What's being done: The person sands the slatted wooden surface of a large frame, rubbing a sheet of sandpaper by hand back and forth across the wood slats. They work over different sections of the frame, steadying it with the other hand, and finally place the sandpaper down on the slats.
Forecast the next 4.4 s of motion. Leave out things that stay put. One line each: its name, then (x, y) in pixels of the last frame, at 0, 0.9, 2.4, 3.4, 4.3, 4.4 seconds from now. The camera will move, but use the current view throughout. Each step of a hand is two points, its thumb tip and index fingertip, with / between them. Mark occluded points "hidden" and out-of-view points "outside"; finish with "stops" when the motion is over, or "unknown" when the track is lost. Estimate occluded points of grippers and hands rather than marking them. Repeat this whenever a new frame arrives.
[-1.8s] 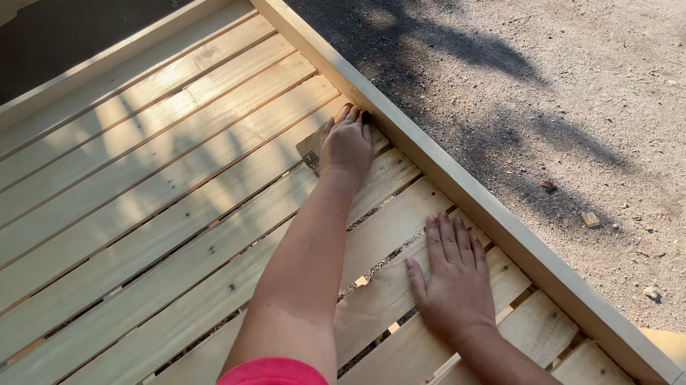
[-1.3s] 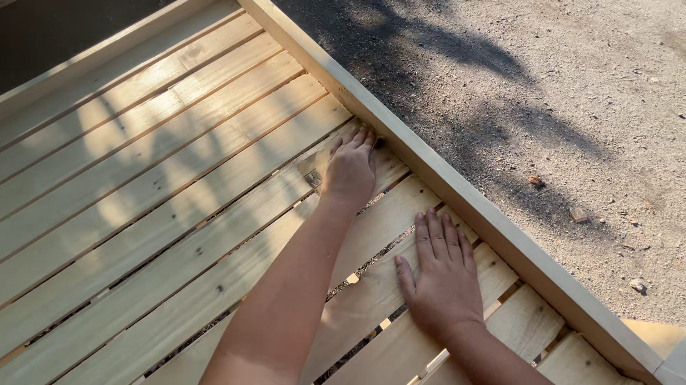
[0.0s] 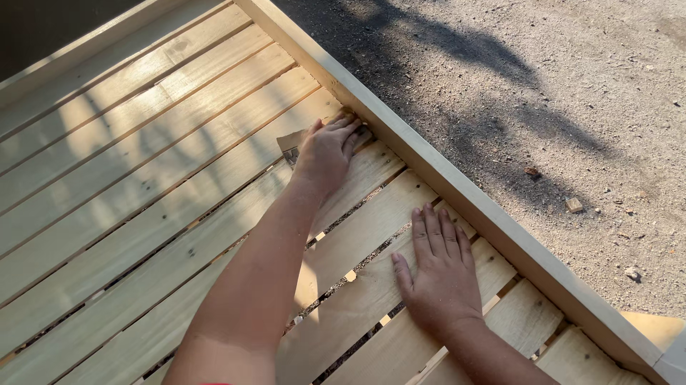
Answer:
sheet of sandpaper: (315, 140) (258, 186) (312, 160) (328, 147) (329, 145) (279, 184)
left hand: (355, 140)/(361, 126) (290, 190)/(294, 178) (344, 170)/(353, 156) (359, 160)/(365, 139) (358, 159)/(363, 138) (304, 201)/(312, 180)

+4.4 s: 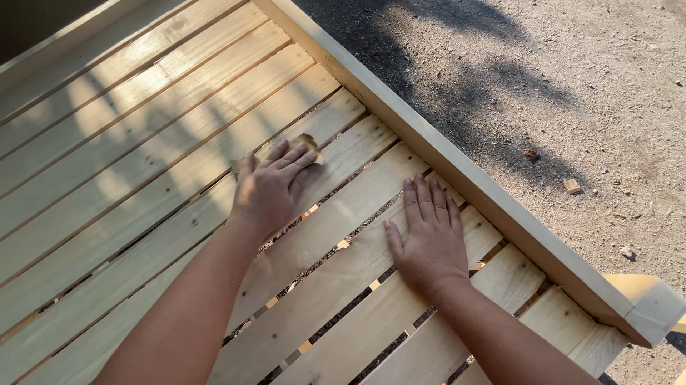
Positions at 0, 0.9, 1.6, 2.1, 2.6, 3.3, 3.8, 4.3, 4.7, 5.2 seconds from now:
sheet of sandpaper: (277, 161) (261, 206) (338, 137) (352, 151) (347, 147) (310, 170) (198, 307) (346, 185) (373, 228) (458, 219)
left hand: (301, 178)/(309, 157) (288, 220)/(296, 203) (373, 147)/(380, 127) (384, 150)/(386, 129) (376, 142)/(373, 120) (343, 172)/(345, 148) (234, 304)/(237, 273) (386, 183)/(385, 160) (331, 218)/(355, 210) (283, 220)/(292, 235)
right hand: (389, 222)/(411, 178) (391, 219)/(412, 175) (389, 221)/(411, 178) (386, 220)/(408, 178) (387, 222)/(409, 178) (391, 215)/(412, 175) (406, 220)/(422, 173) (431, 237)/(432, 194) (415, 269)/(404, 221) (474, 253)/(444, 208)

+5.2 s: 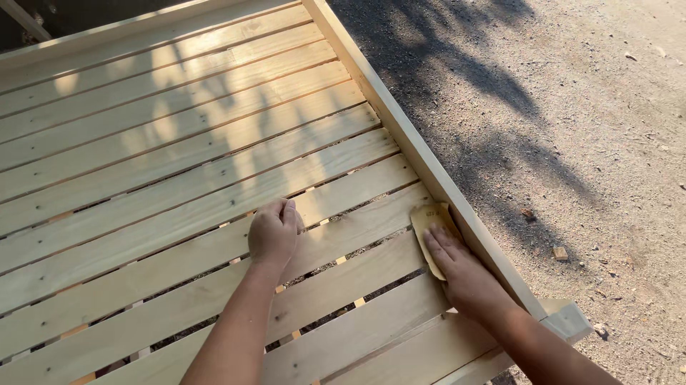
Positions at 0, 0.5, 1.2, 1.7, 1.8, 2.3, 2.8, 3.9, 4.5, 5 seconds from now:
sheet of sandpaper: (437, 237) (422, 207) (358, 114) (353, 104) (350, 102) (357, 110) (370, 132) (401, 183) (399, 181) (429, 224)
left hand: (292, 199)/(296, 215) (309, 203)/(290, 185) (307, 208)/(285, 187) stops
right hand: (445, 270)/(428, 225) (409, 238)/(413, 203) (340, 132)/(349, 103) (333, 125)/(345, 95) (331, 120)/(343, 92) (330, 141)/(355, 102) (337, 172)/(365, 121) (371, 236)/(403, 174) (366, 233)/(398, 171) (387, 282)/(416, 208)

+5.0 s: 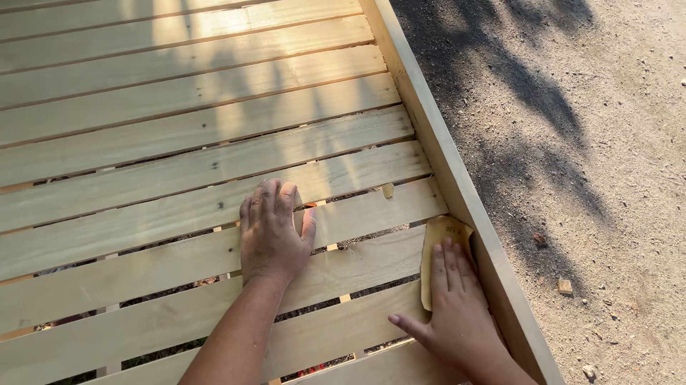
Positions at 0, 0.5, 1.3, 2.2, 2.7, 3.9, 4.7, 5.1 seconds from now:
sheet of sandpaper: (447, 257) (406, 162) (480, 325) (468, 300) (488, 351) (454, 359) outside outside
left hand: (310, 214)/(290, 184) (305, 214)/(286, 189) (313, 208)/(292, 183) (311, 212)/(290, 184) (305, 212)/(287, 188) (458, 369)/(463, 317) outside outside
right hand: (387, 313)/(435, 236) (357, 219)/(405, 148) (429, 353)/(473, 297) (407, 351)/(460, 275) outside/(471, 320) outside (597, 353)/(599, 349) (594, 354)/(599, 351)

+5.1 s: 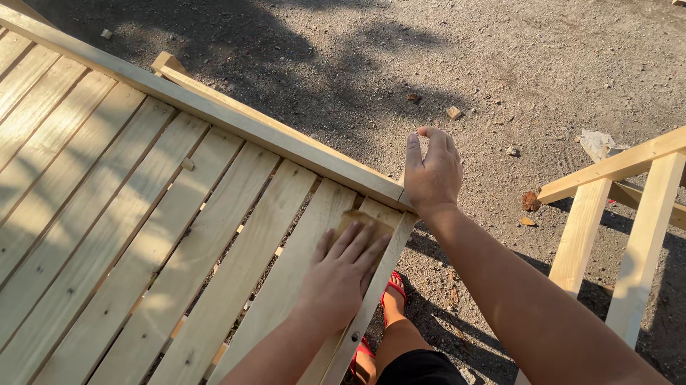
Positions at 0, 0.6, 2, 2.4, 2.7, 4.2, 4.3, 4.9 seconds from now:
sheet of sandpaper: (360, 241) (330, 298) (353, 209) (323, 295) (339, 228) (256, 280) (256, 281) (306, 244)
left hand: (370, 269)/(382, 236) (338, 331)/(350, 299) (374, 231)/(387, 201) (337, 325)/(352, 294) (359, 254)/(368, 224) (286, 295)/(290, 263) (286, 295)/(290, 263) (333, 268)/(342, 233)
right hand: (412, 138)/(422, 133) (410, 134)/(423, 129) (384, 151)/(391, 137) (384, 159)/(391, 156) (386, 161)/(390, 158) (374, 186)/(370, 186) (376, 186)/(371, 185) (344, 181)/(346, 179)

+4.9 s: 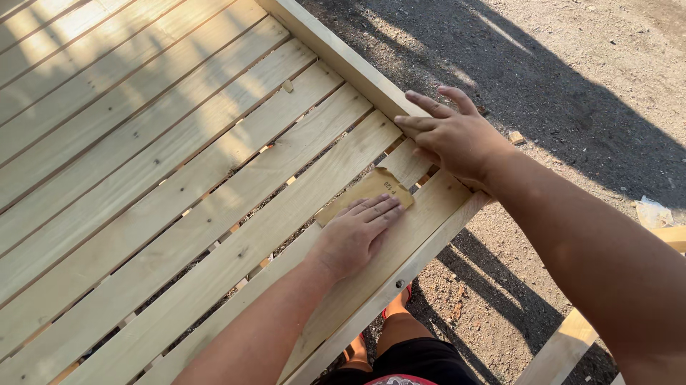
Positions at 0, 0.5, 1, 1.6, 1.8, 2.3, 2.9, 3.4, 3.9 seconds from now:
sheet of sandpaper: (364, 201) (392, 183) (379, 202) (401, 198) (352, 252) (402, 212) (401, 194) (343, 249) (407, 197)
left hand: (382, 232)/(401, 202) (425, 202)/(434, 177) (421, 215)/(428, 183) (437, 217)/(447, 195) (382, 280)/(402, 257) (367, 287)/(383, 259) (414, 228)/(436, 203) (362, 279)/(387, 256) (429, 223)/(451, 203)
right hand: (419, 154)/(419, 155) (442, 132)/(462, 111) (479, 130)/(491, 109) (490, 132)/(502, 113) (491, 131)/(505, 110) (480, 129)/(492, 114) (474, 123)/(494, 107) (475, 124)/(490, 110) (469, 128)/(487, 113)

